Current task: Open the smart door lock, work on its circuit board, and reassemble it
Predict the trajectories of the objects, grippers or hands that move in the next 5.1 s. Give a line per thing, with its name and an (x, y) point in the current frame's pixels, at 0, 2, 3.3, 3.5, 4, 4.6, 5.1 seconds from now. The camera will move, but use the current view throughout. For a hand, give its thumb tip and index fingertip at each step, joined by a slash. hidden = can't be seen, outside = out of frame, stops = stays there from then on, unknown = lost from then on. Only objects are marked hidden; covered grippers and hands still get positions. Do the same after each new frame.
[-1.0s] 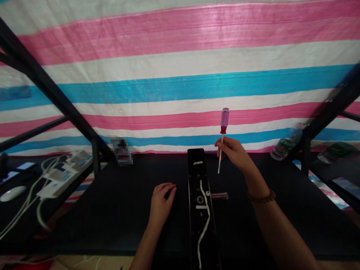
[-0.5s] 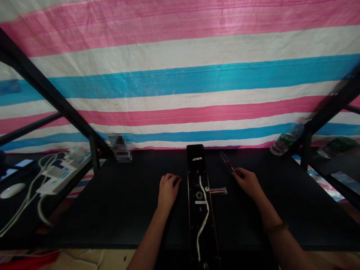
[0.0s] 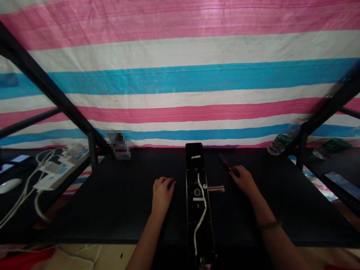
black lock cover plate: (198, 198) (241, 195) (243, 204) (242, 204) (237, 203) (226, 200) (226, 200)
right hand: (231, 173)/(231, 173) (242, 178)/(237, 177) (234, 167)/(232, 167) (233, 167)/(231, 167) (226, 171)/(223, 171) (238, 169)/(236, 169) (235, 172)/(233, 172)

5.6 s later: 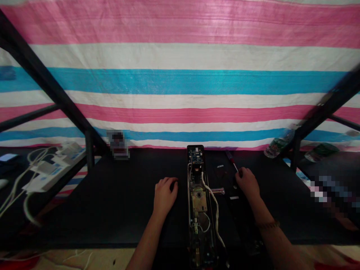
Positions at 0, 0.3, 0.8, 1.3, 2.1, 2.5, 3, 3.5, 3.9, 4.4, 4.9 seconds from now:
right hand: (238, 173)/(238, 174) (233, 165)/(231, 164) (189, 165)/(187, 165) (189, 163)/(185, 166) (195, 184)/(192, 180) (194, 185)/(189, 180) (194, 180)/(190, 182) (183, 182)/(179, 184) (186, 183)/(181, 185) (200, 172)/(196, 166) (202, 169)/(197, 162)

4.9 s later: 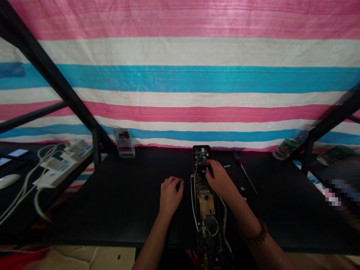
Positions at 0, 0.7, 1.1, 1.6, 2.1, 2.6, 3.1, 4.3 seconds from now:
thick white connector cable: (225, 212) hidden hidden (230, 206) (237, 213) (238, 206) (241, 207) (233, 182)
left hand: (181, 182)/(183, 183) (182, 182)/(183, 182) (190, 182)/(194, 176) (193, 172)/(194, 164) (192, 173)/(194, 168) stops

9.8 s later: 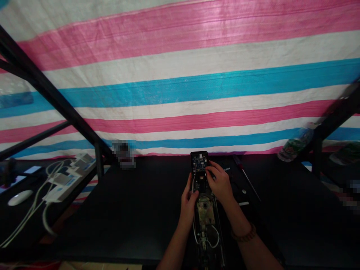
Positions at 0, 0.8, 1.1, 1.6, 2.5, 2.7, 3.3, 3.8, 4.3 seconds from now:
smart door lock body: (206, 212) (206, 212) (206, 211) (205, 211) (205, 212) (205, 212) (206, 213) (202, 215) (200, 219)
thick white connector cable: hidden hidden hidden hidden (225, 212) (227, 211) (234, 206) (238, 214) (226, 204)
brass-colored metal plate: (206, 212) (206, 212) (206, 212) (206, 212) (206, 212) (206, 212) (206, 212) (206, 212) (200, 219)
right hand: (209, 171)/(204, 169) (209, 171)/(204, 169) (208, 172)/(203, 168) (209, 171)/(204, 170) (222, 164)/(219, 161) (224, 168)/(220, 162) (229, 161)/(226, 160) (227, 162)/(226, 160) (201, 204)/(196, 196)

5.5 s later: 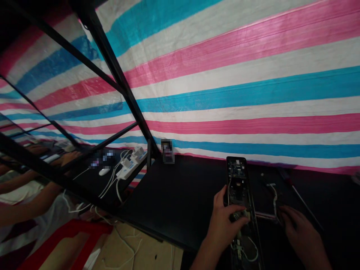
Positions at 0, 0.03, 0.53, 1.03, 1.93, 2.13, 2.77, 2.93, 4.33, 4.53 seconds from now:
left hand: (249, 222)/(246, 208) (248, 221)/(246, 208) (227, 203)/(229, 196) (228, 205)/(232, 202) (227, 205)/(231, 199) (227, 204)/(231, 200) (227, 205)/(232, 201) stops

